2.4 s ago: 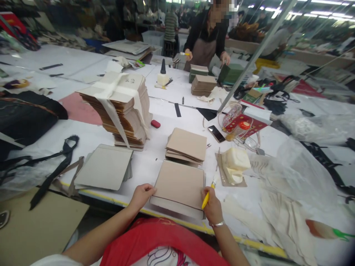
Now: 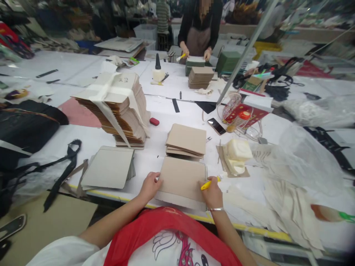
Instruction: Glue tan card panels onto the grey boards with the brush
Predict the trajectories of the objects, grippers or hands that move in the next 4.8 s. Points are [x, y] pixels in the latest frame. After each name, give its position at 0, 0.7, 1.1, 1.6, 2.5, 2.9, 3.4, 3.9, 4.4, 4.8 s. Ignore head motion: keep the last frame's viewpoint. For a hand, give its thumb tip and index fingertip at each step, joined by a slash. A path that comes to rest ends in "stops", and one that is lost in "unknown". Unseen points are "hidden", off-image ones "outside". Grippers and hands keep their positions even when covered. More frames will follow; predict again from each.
yellow-handled glue brush: [208, 184] [219, 193] [219, 165] [209, 189] [203, 189] [203, 189] [211, 192] [209, 193] [208, 190] [207, 191]
tan card panel: [182, 178] [185, 181] [187, 140] stops
left hand: [161, 180]/[162, 174] [164, 177]/[162, 173] [163, 150]/[164, 148] [163, 177]/[163, 171] [165, 180]/[166, 172] [163, 175]/[164, 171] [169, 170]/[164, 171] [165, 174]/[163, 178] stops
right hand: [201, 182]/[209, 179] [211, 185]/[217, 184] [213, 161]/[218, 159] [206, 186]/[209, 183] [197, 185]/[205, 181] [196, 185]/[205, 181] [205, 186]/[212, 184] [208, 188]/[208, 188] [205, 184]/[207, 185] [208, 187]/[207, 186]

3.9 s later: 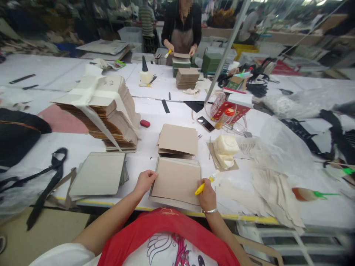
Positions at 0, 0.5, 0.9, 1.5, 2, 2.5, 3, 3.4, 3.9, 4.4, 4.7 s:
yellow-handled glue brush: [201, 188] [200, 185] [199, 186] [199, 182] [185, 163] [222, 173] [239, 209] [221, 201] [230, 204] [225, 193] [212, 175]
cream fabric strip: hidden hidden hidden hidden hidden hidden hidden hidden [236, 192] [203, 198] [182, 175]
left hand: [158, 174]/[156, 178] [157, 172]/[157, 174] [158, 173]/[157, 176] [157, 173]/[156, 172] [180, 199]/[183, 188] [181, 199]/[183, 188] [181, 199]/[184, 188] [183, 199]/[185, 189] [185, 197]/[187, 186] [205, 199]/[204, 199] [173, 181]/[172, 182]
right hand: [199, 182]/[200, 183] [197, 180]/[199, 181] [200, 182]/[199, 181] [199, 179]/[202, 179] [179, 159]/[177, 161] [217, 170]/[215, 171] [237, 205]/[238, 203] [220, 199]/[221, 196] [227, 198]/[227, 197] [213, 189]/[218, 184] [204, 170]/[209, 169]

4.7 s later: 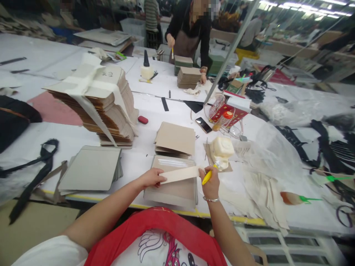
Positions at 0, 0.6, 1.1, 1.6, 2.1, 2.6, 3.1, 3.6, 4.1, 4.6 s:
yellow-handled glue brush: [208, 176] [195, 173] [201, 175] [193, 170] [193, 169] [182, 169] [207, 185] [225, 191] [217, 183] [212, 175]
grey board: [91, 168] [91, 168] [91, 168] [91, 168] [91, 168] [91, 168] [91, 168] [92, 168] [88, 165] [174, 182]
cream fabric strip: [179, 174] [173, 162] [177, 161] [173, 160] [174, 161] [170, 162] [172, 165] [172, 165] [172, 165] hidden
cream fabric strip: hidden hidden hidden hidden hidden hidden [193, 167] [214, 184] hidden hidden
left hand: [169, 179]/[168, 180] [158, 161]/[157, 157] [162, 163]/[160, 164] [158, 160]/[156, 164] [158, 160]/[158, 157] [161, 166]/[163, 159] [155, 174]/[154, 166] [98, 193]/[98, 176] [109, 181]/[112, 173] [183, 214]/[190, 203]
right hand: [201, 170]/[205, 169] [191, 167]/[193, 166] [195, 168]/[199, 166] [190, 165]/[193, 164] [191, 166]/[193, 163] [180, 169]/[178, 167] [205, 181]/[203, 180] [220, 191]/[221, 187] [213, 178]/[215, 174] [207, 170]/[208, 166]

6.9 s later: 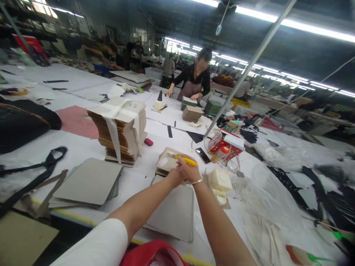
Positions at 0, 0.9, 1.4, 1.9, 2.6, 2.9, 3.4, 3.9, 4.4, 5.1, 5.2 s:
yellow-handled glue brush: [184, 159] [203, 225] [193, 221] [193, 220] [191, 214] [181, 185] [221, 217] [210, 236] [211, 220] [195, 201] [193, 204]
tan card panel: [171, 160] [170, 203] [168, 200] [168, 200] [168, 199] [167, 205] stops
cream fabric strip: hidden hidden hidden hidden hidden hidden hidden [207, 227] [197, 207] [171, 194] [171, 194]
right hand: [182, 159]/[178, 158] [197, 219]/[199, 219] [190, 214]/[191, 215] [191, 215]/[190, 214] [190, 212]/[194, 211] [179, 180]/[174, 181] [217, 211]/[214, 209] [212, 239]/[208, 230] [205, 216]/[205, 209] [188, 199]/[191, 196] [188, 200]/[190, 197]

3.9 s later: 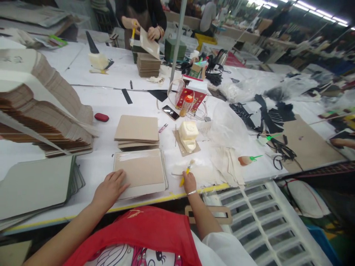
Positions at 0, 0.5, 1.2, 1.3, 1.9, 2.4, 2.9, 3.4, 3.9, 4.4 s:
yellow-handled glue brush: [185, 176] [174, 167] [159, 158] [158, 160] [161, 163] [151, 156] [154, 151] [154, 151] [150, 180] [160, 186]
grey board: [34, 185] [34, 185] [34, 185] [34, 185] [34, 185] [34, 185] [34, 185] [34, 185] [37, 181] [15, 187]
cream fabric strip: [182, 171] [160, 162] [132, 161] [132, 162] [135, 156] [132, 156] [133, 154] stops
cream fabric strip: hidden hidden hidden hidden [143, 183] [141, 184] [145, 183] [146, 183] [136, 189] [145, 180]
left hand: [127, 184]/[127, 175] [138, 173]/[131, 153] [111, 161]/[111, 171] [110, 160]/[110, 171] [116, 158]/[117, 159] [116, 156]/[117, 159] [117, 155]/[114, 161] [119, 155]/[114, 161] [54, 201]/[40, 185] [15, 206]/[21, 192]
right hand: [186, 177]/[183, 173] [168, 166]/[168, 161] [151, 158]/[154, 155] [151, 159]/[154, 156] [156, 160]/[159, 156] [144, 157]/[147, 154] [150, 150]/[153, 148] [151, 149]/[154, 146] [147, 191]/[143, 183] [153, 183]/[152, 181]

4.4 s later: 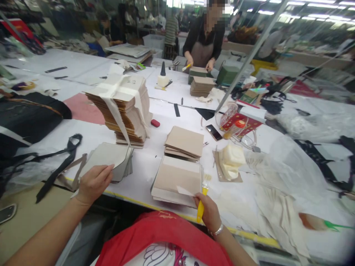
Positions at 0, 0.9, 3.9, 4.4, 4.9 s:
yellow-handled glue brush: [202, 205] [218, 179] hidden [236, 174] [249, 184]
tan card panel: [185, 141] [185, 141] [185, 141] [192, 126] [203, 155]
grey board: [105, 160] [180, 183] [187, 184] stops
cream fabric strip: [187, 192] [201, 186] hidden [221, 177] [224, 197]
left hand: [111, 174]/[116, 166] [178, 205]/[184, 198] [190, 151]/[191, 149] [186, 130]/[186, 125] [199, 167]/[194, 162]
right hand: [196, 199]/[194, 196] [215, 175]/[206, 173] unknown

